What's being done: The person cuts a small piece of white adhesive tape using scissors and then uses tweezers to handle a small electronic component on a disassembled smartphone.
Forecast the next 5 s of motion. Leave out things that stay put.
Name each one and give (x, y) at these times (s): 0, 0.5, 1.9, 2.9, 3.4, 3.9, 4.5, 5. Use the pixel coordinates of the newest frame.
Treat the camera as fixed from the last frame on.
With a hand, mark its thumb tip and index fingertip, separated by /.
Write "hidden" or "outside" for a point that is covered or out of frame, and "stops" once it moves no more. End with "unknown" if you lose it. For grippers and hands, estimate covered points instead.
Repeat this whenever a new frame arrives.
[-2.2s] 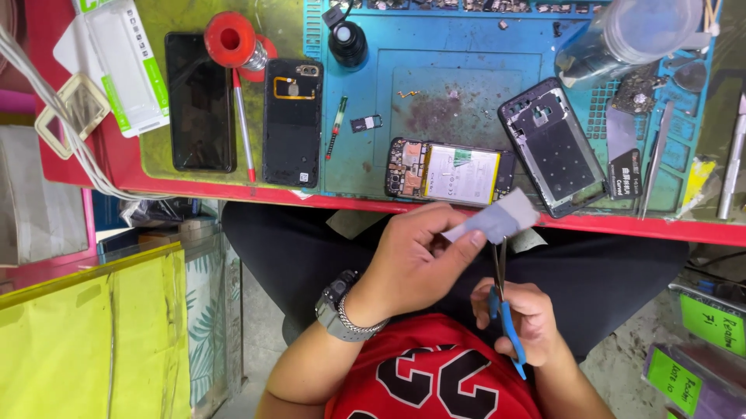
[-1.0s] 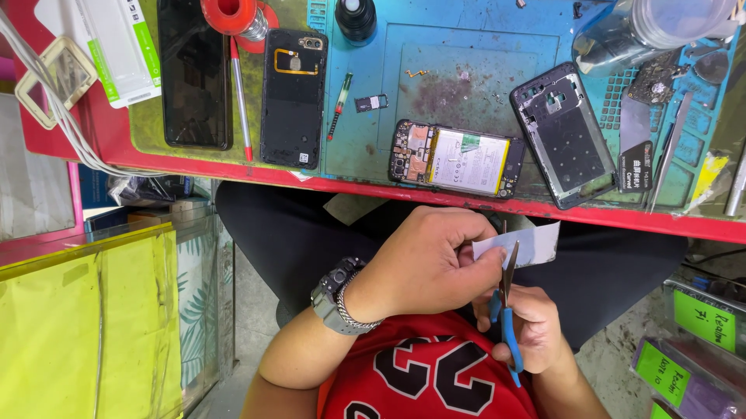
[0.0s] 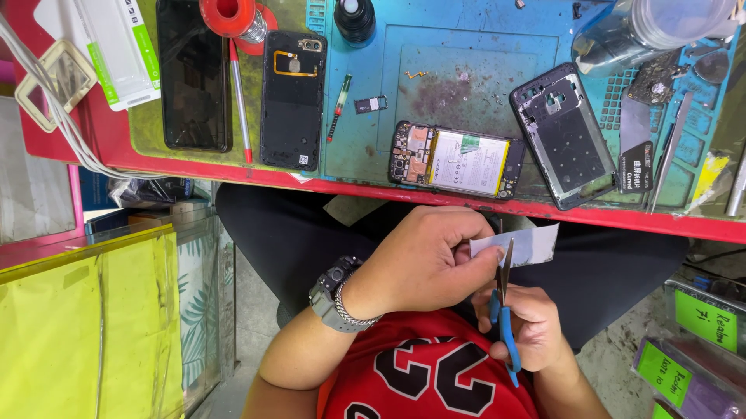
blue-handled scissors: (502, 305) (504, 306) (513, 193) (498, 212) (501, 215) (498, 219) (492, 220) (502, 218)
white adhesive tape strip: (515, 248) (517, 249) (527, 111) (496, 95) (491, 97) (474, 110) (467, 115) (465, 113)
left hand: (492, 250)/(466, 266) (495, 251)/(465, 266) (504, 117)/(507, 128) (497, 118)/(484, 137) (493, 123)/(483, 125) (487, 114)/(492, 103) (477, 117)/(482, 101) (477, 112)/(484, 96)
right hand: (496, 352)/(479, 299) (497, 352)/(483, 296) (494, 238)/(485, 207) (478, 254)/(477, 217) (481, 254)/(483, 224) (479, 259)/(479, 229) (493, 270)/(463, 240) (523, 266)/(478, 251)

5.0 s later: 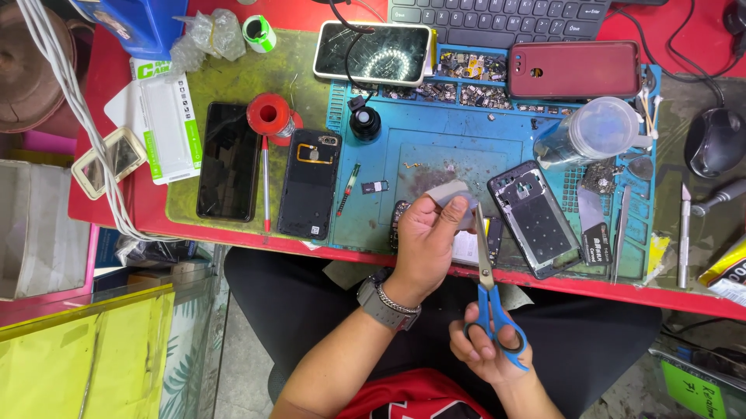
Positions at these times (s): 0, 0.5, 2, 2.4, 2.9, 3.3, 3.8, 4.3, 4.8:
blue-handled scissors: (487, 286) (497, 299) (510, 316) (503, 312) stops
white adhesive tape strip: (452, 200) (459, 204) (491, 238) (494, 241) (494, 254) stops
left hand: (461, 201)/(466, 187) (468, 209)/(475, 201) (488, 250)/(491, 241) (479, 252)/(490, 225) (479, 258)/(498, 221) stops
right hand: (508, 331)/(468, 316) (518, 346)/(475, 326) (512, 364)/(483, 317) (506, 358)/(476, 310) (502, 358)/(474, 307) (500, 358)/(473, 307) (498, 360)/(471, 308) (498, 359)/(473, 309) (497, 354)/(479, 303)

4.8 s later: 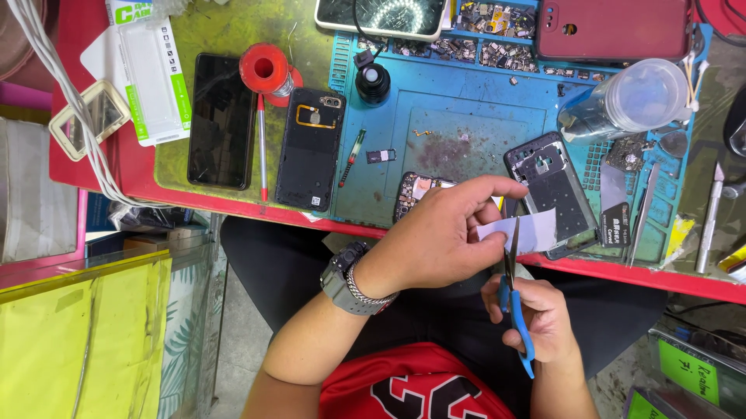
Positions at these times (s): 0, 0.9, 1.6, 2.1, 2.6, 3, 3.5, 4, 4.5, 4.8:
blue-handled scissors: (512, 291) (513, 238) (524, 259) (525, 273) (521, 274) (516, 270) (490, 259) (488, 257) (485, 254) (481, 252)
white adhesive tape strip: (519, 234) (518, 172) (503, 202) (511, 217) (511, 220) (502, 219) (473, 209) (475, 206) (475, 201) (469, 196)
left hand: (498, 235)/(524, 198) (500, 174)/(521, 137) (506, 223)/(513, 185) (511, 240)/(522, 187) (506, 245)/(526, 195) (500, 237)/(515, 192) (475, 226)/(487, 189) (477, 224)/(487, 181) (476, 220)/(485, 178) (470, 213)/(475, 173)
right hand: (508, 337)/(490, 283) (508, 286)/(487, 248) (516, 306)/(492, 263) (516, 319)/(492, 262) (513, 320)/(494, 278) (505, 314)/(488, 265) (476, 300)/(472, 264) (461, 291)/(467, 265) (460, 287)/(464, 259) (455, 282)/(460, 257)

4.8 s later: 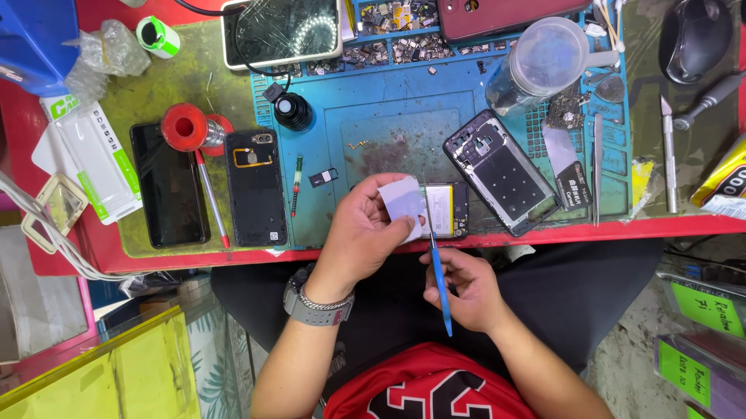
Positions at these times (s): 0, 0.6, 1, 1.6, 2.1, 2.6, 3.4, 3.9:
blue-handled scissors: (436, 254) (432, 247) (468, 254) (692, 208) (696, 185) stops
white adhesive tape strip: (402, 206) (374, 208) (369, 221) (485, 299) (502, 292) (676, 176) (648, 184) (648, 184)
left hand: (409, 221)/(407, 180) (386, 218)/(391, 195) (379, 231)/(385, 228) (468, 304)/(475, 303) (478, 303)/(477, 295) (449, 296)/(442, 297) (351, 264)/(354, 255) (295, 199)/(290, 194)
right hand: (421, 289)/(422, 261) (421, 285)/(419, 264) (454, 290)/(463, 255) (679, 225)/(706, 210) (681, 221)/(684, 209) (685, 175)/(700, 168) (622, 209)/(637, 193) (548, 240)/(554, 227)

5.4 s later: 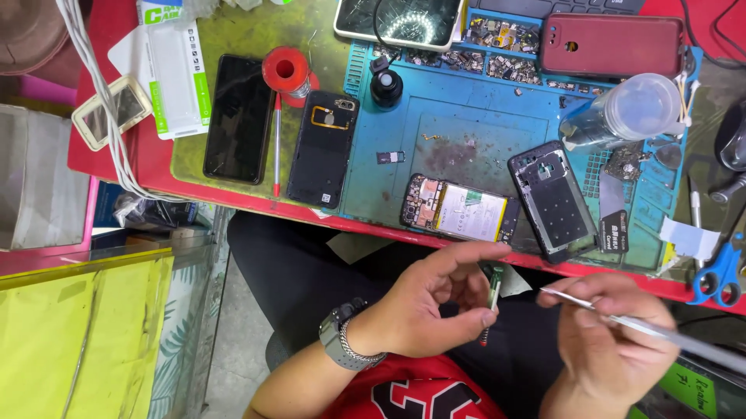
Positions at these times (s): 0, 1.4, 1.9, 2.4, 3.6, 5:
metal tweezers: (647, 329) (604, 358) (604, 358) (609, 357) (607, 346) (625, 303)
small green and red component strip: (491, 305) (503, 320) (503, 319) (503, 320) (502, 318) hidden
left hand: (493, 316)/(506, 250) (500, 333)/(516, 283) (500, 331)/(517, 285) (498, 331)/(518, 285) (498, 330)/(517, 283) (378, 158)/(395, 115)
right hand: (587, 314)/(599, 305) (557, 340)/(581, 345) (553, 334)/(576, 341) (562, 339)/(578, 336) (558, 332)/(577, 326) (570, 284)/(595, 284)

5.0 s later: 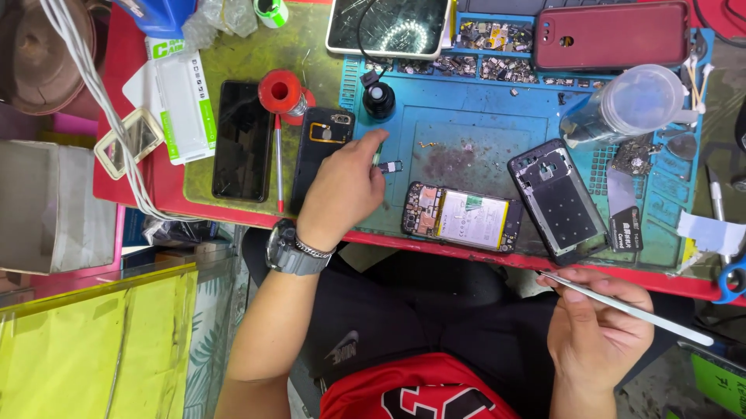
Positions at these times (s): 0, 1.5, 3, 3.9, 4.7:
metal tweezers: (625, 307) (599, 288) (600, 329) (595, 346) (589, 355)
left hand: (370, 170)/(384, 127) (447, 223)/(450, 225) (497, 299)/(516, 291) stops
right hand: (571, 288)/(596, 287) (549, 275)/(576, 270) (550, 327)/(584, 315) (542, 330)/(581, 331) (549, 346)/(573, 343)

